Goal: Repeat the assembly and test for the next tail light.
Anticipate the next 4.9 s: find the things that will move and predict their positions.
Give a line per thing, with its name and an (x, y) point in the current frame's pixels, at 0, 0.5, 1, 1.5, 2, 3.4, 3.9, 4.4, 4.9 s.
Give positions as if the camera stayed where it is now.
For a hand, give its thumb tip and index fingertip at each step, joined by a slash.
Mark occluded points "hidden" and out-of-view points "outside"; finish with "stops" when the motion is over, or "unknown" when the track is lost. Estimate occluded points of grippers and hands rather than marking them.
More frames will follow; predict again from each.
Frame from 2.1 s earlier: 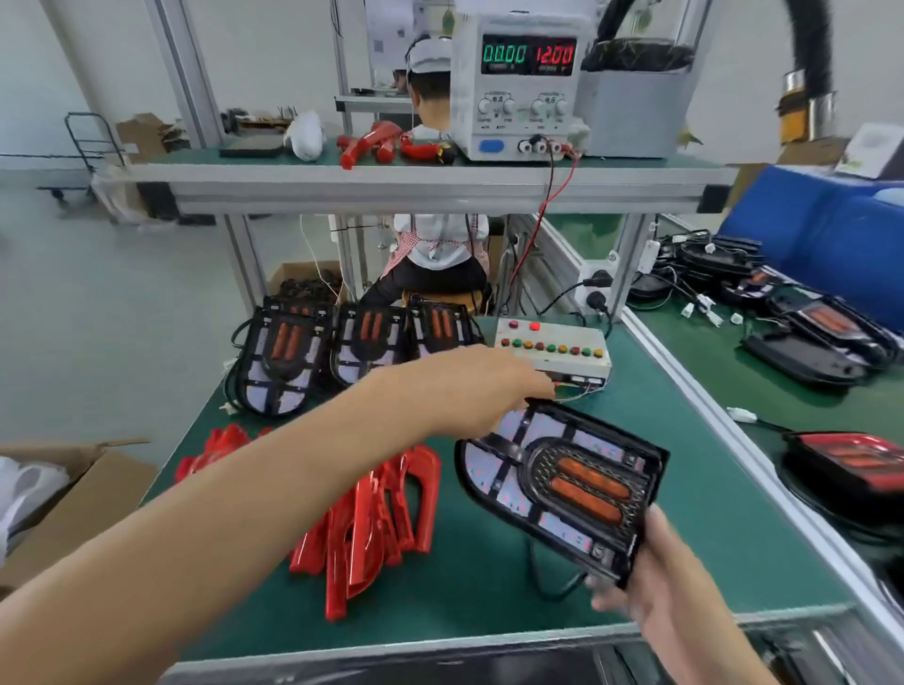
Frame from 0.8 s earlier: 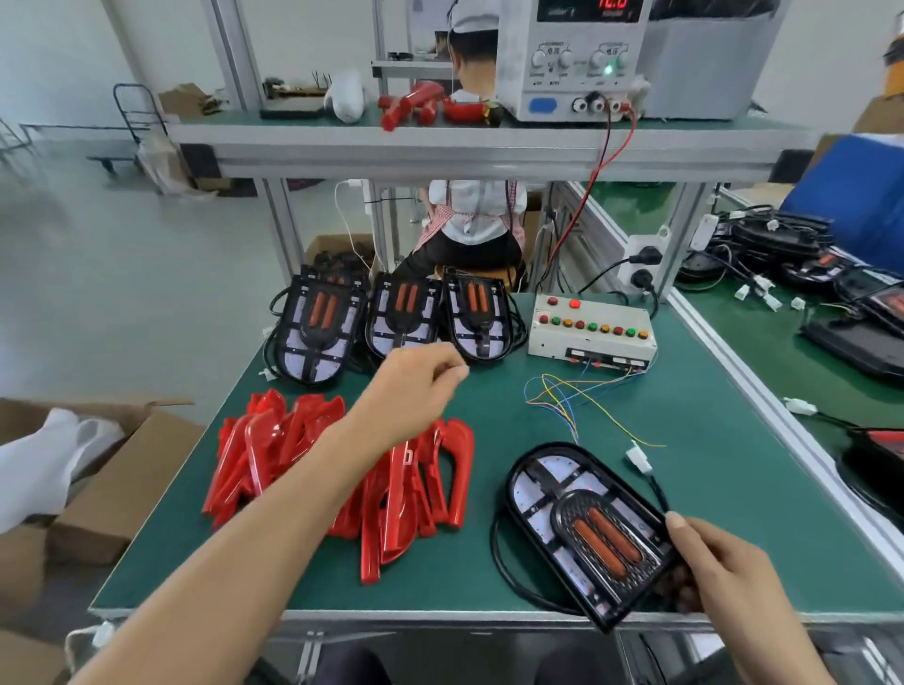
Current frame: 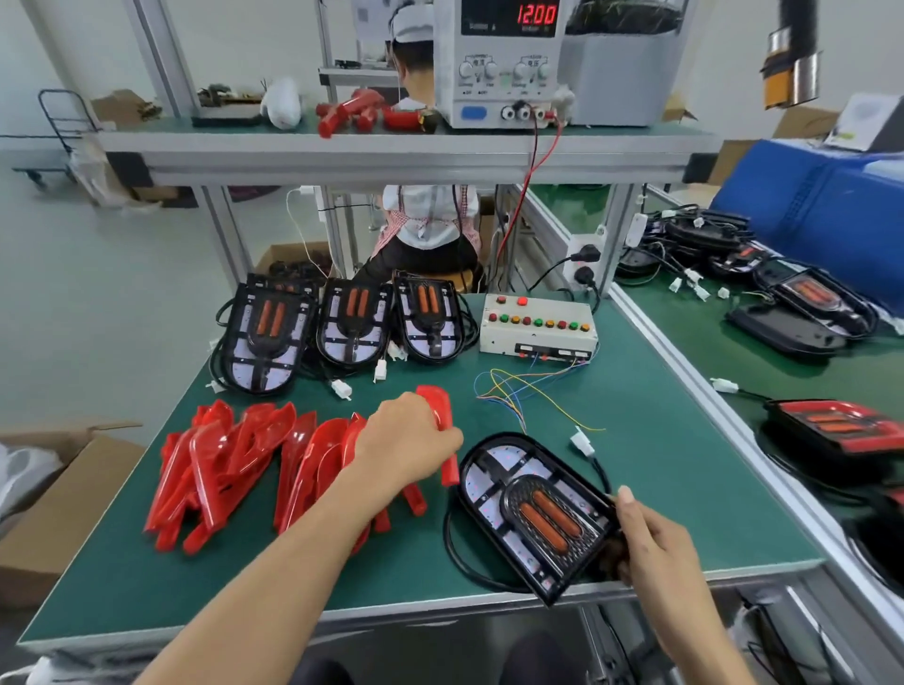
black tail light with cable: (537, 516) (541, 533) (541, 533) (535, 514) (534, 512) (535, 502) (528, 498) (525, 503) (531, 496)
curved red lens cover: (444, 428) (545, 439) (550, 458) (551, 467) (549, 468) (550, 458) (539, 451) (511, 449) (521, 438)
left hand: (449, 433)/(422, 446) (556, 440)/(544, 473) (481, 406)/(483, 412) (508, 434)/(514, 440) (511, 441)/(517, 434) (513, 432)/(513, 444) (513, 436)/(512, 440) (510, 432)/(509, 439) (512, 427)/(522, 430)
right hand: (622, 488)/(615, 554) (566, 498)/(583, 485) (610, 506)/(615, 506) (596, 521)/(597, 513) (601, 518)/(599, 504) (607, 522)/(609, 516) (584, 473)/(597, 458) (513, 425)/(529, 461) (530, 415)/(535, 456)

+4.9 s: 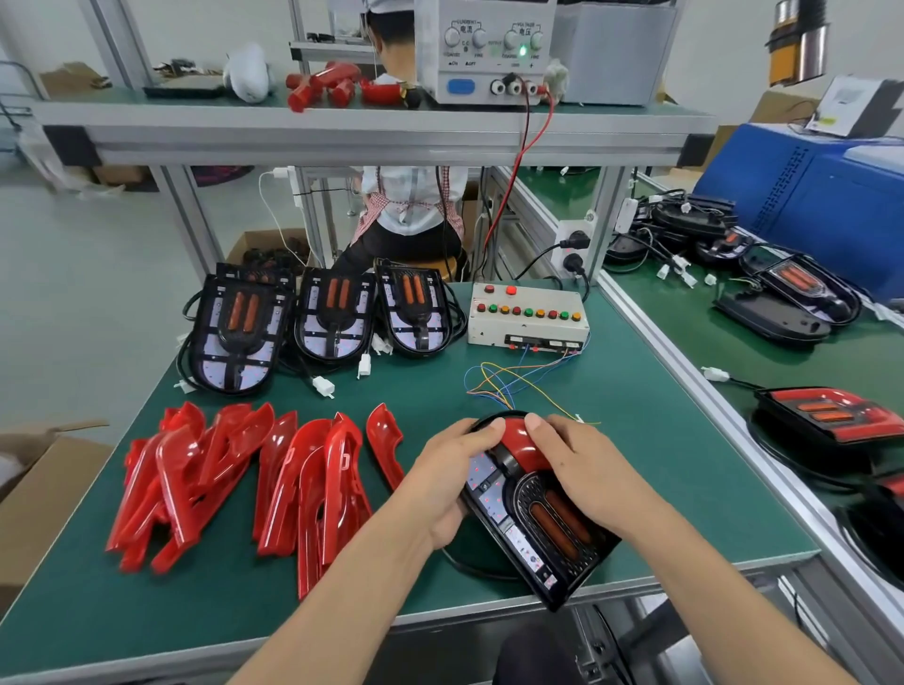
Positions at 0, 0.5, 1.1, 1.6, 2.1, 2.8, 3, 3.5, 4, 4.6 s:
black tail light with cable: (540, 513) (548, 512) (546, 507) (547, 511) (538, 504) (537, 507) (532, 512) (516, 511) (504, 512) (505, 511)
curved red lens cover: (525, 448) (532, 453) (536, 452) (539, 447) (555, 458) (550, 456) (545, 461) (531, 463) (522, 460) (524, 459)
curved red lens cover: (174, 480) (174, 480) (174, 480) (174, 480) (174, 480) (174, 480) (174, 480) (174, 480) (175, 514) (174, 504)
left hand: (507, 425)/(516, 428) (516, 424)/(523, 426) (509, 423)/(520, 426) (505, 424)/(524, 428) (510, 434)/(507, 431) (505, 437)/(512, 436) (507, 442)/(509, 439) (426, 417)/(422, 419) (162, 433)/(127, 452) (163, 461)/(140, 461)
right hand: (526, 413)/(531, 455) (517, 410)/(522, 443) (511, 407)/(517, 439) (508, 417)/(522, 440) (571, 466)/(550, 459) (589, 502)/(567, 502) (587, 509)/(566, 518) (568, 503)/(562, 513) (579, 494)/(574, 478) (577, 494)/(572, 473)

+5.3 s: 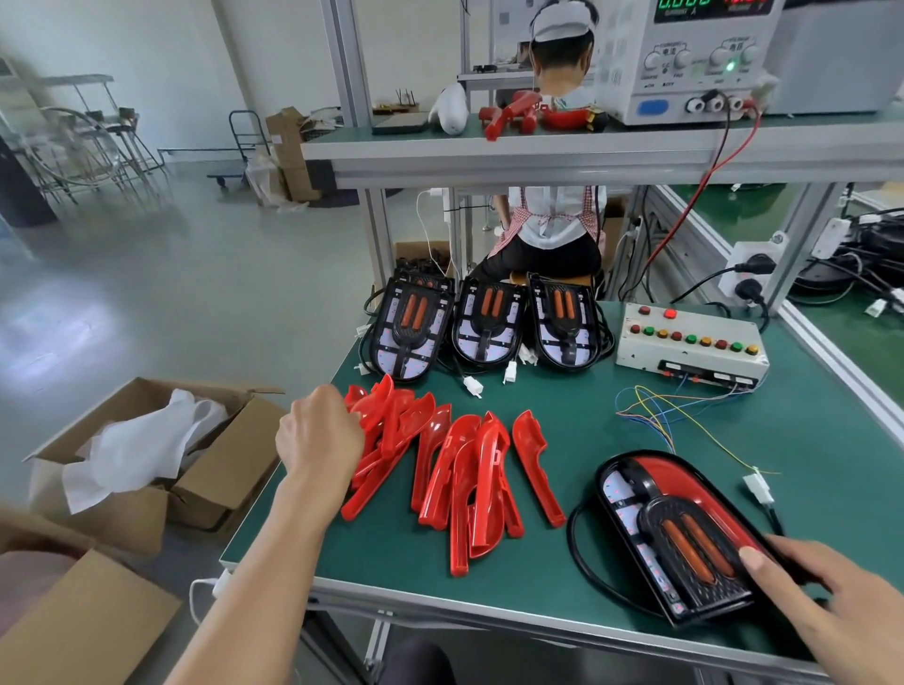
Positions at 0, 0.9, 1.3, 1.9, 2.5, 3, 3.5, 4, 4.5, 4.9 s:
black tail light with cable: (681, 537) (752, 525) (752, 525) (706, 525) (720, 527) (728, 524) (729, 524) (728, 520) (727, 523) (737, 521)
curved red lens cover: (695, 493) (740, 520) (740, 520) (703, 492) (720, 498) (737, 496) (736, 496) (728, 487) (731, 492) (741, 493)
curved red lens cover: hidden (650, 419) (661, 464) (643, 511) (639, 511) (657, 513) (661, 514) (661, 500) stops
left hand: (343, 413)/(338, 418) (633, 431)/(625, 453) (669, 477)/(639, 466) (612, 450)/(606, 462) (630, 454)/(625, 476) (672, 496)/(648, 452) (677, 485)/(651, 443) (657, 454)/(647, 437) (662, 465)/(644, 438) (686, 494)/(652, 437)
right hand: (765, 551)/(754, 524) (606, 529)/(628, 430) (646, 523)/(654, 484) (672, 547)/(679, 535) (662, 557)/(671, 536) (683, 558)/(690, 533) (683, 563)/(686, 537) (683, 546)/(681, 517) (670, 552)/(679, 529) (686, 560)/(691, 525)

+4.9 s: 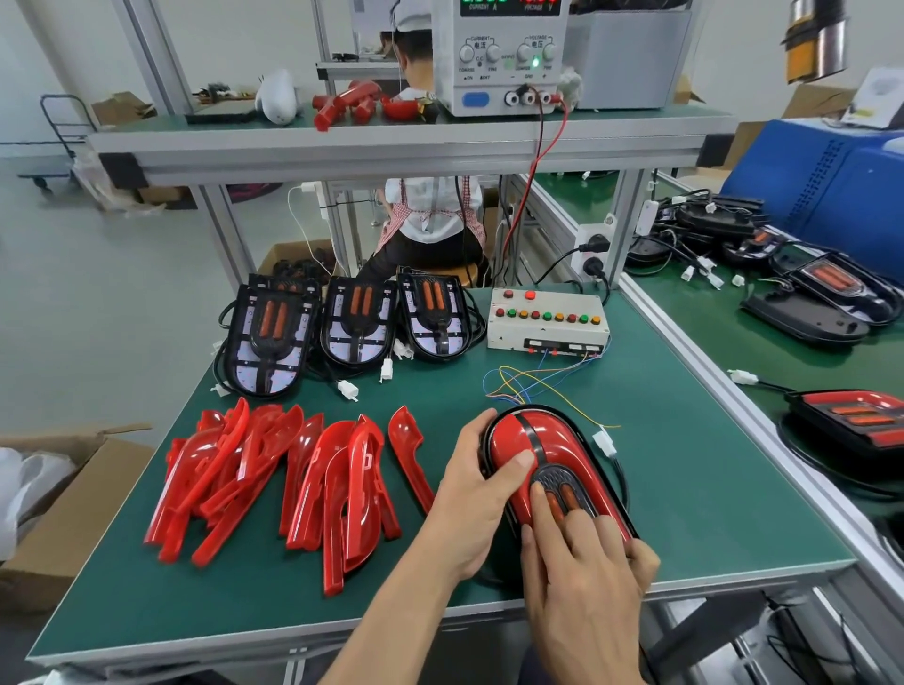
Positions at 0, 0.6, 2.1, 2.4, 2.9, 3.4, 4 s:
black tail light with cable: (555, 484) (557, 488) (549, 467) (548, 469) (553, 469) (556, 469) (520, 477)
curved red lens cover: (573, 453) (575, 455) (565, 426) (564, 428) (569, 429) (573, 430) (547, 430)
curved red lens cover: (514, 473) (516, 484) (500, 463) (498, 466) (503, 466) (507, 467) (491, 476)
left hand: (534, 463)/(507, 415) (537, 468)/(504, 416) (484, 416)/(481, 394) (488, 422)/(493, 415) (489, 423)/(500, 421) (482, 413)/(513, 417) (483, 414)/(488, 412)
right hand: (539, 524)/(544, 490) (532, 546)/(546, 508) (546, 532)/(527, 520) (540, 536)/(523, 525) (544, 533)/(525, 526) (549, 522)/(527, 532) (548, 462)/(554, 499)

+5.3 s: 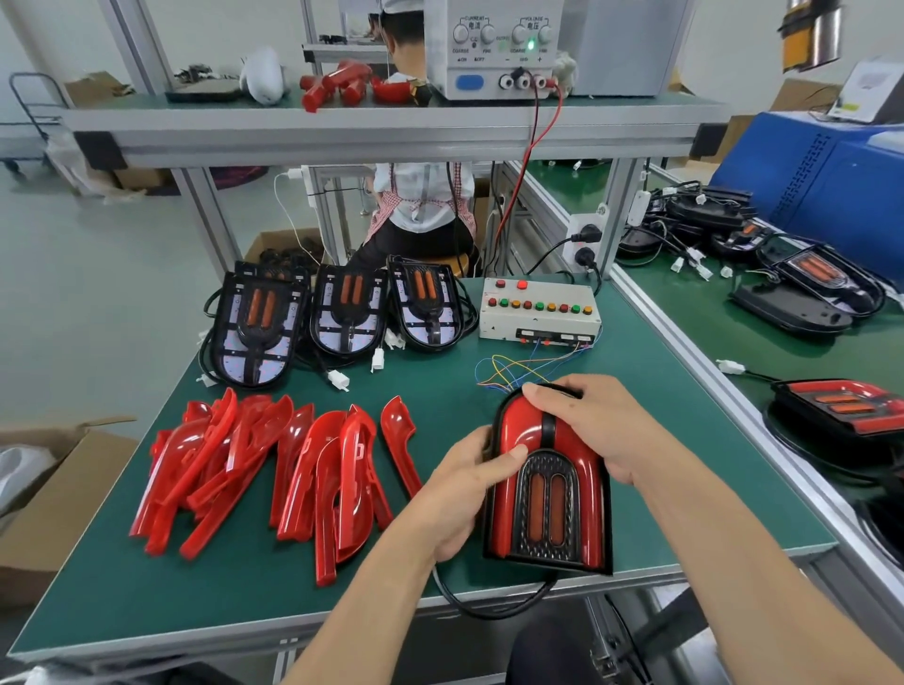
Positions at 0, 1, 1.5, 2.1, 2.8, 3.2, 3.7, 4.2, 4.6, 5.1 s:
black tail light with cable: (548, 483) (619, 508) (609, 501) (592, 508) (576, 493) (587, 500) stops
curved red lens cover: (586, 466) (664, 505) (655, 496) (635, 494) (613, 469) (625, 476) stops
curved red lens cover: (506, 473) (588, 477) (589, 464) (566, 468) (543, 451) (561, 457) stops
colored test wires with white connector: (506, 371) (506, 371) (506, 371) (506, 371) (506, 371) (506, 371) (517, 376) (536, 368) stops
left hand: (522, 444)/(528, 435) (509, 421)/(507, 445) (571, 492)/(566, 485) (559, 480)/(539, 507) (539, 477)/(508, 507) (550, 481)/(510, 506) (546, 421)/(519, 440) (560, 376)/(554, 396) (568, 370)/(565, 389) (571, 370)/(564, 389)
right hand: (519, 388)/(530, 406) (612, 413)/(609, 445) (600, 408)/(604, 436) (580, 417)/(613, 454) (585, 379)/(603, 396) (596, 396)/(611, 399) (572, 405)/(579, 405) (573, 401)/(580, 404) (580, 407)/(587, 399) (584, 406)/(597, 404)

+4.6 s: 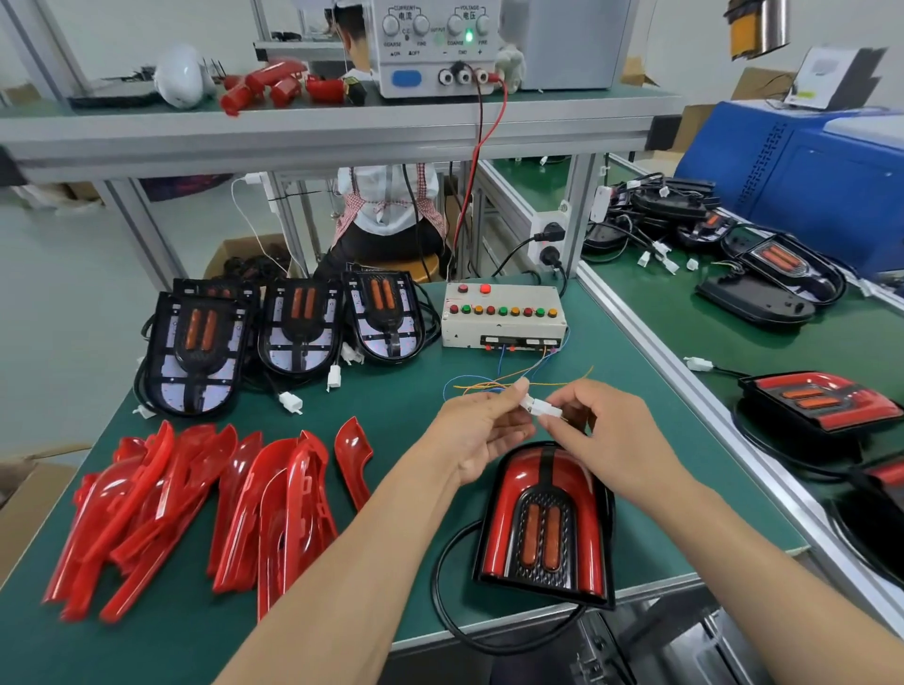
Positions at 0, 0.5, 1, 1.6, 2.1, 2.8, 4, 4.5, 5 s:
colored test wires with white connector: (487, 388) (487, 383) (487, 384) (486, 384) (487, 382) (485, 376) (505, 398) stops
left hand: (528, 382)/(526, 403) (531, 382)/(524, 403) (531, 398)/(531, 405) (531, 395)/(529, 404) (526, 393)/(532, 398) (526, 390)/(535, 389) (495, 410)/(499, 416) (467, 423)/(470, 451) (448, 328)/(454, 323)
right hand: (542, 421)/(548, 414) (546, 420)/(558, 418) (550, 424)/(561, 420) (552, 418)/(564, 416) (545, 407)/(553, 411) (538, 402)/(544, 407) (594, 457)/(583, 456) (601, 513)/(607, 566) (584, 542)/(577, 543)

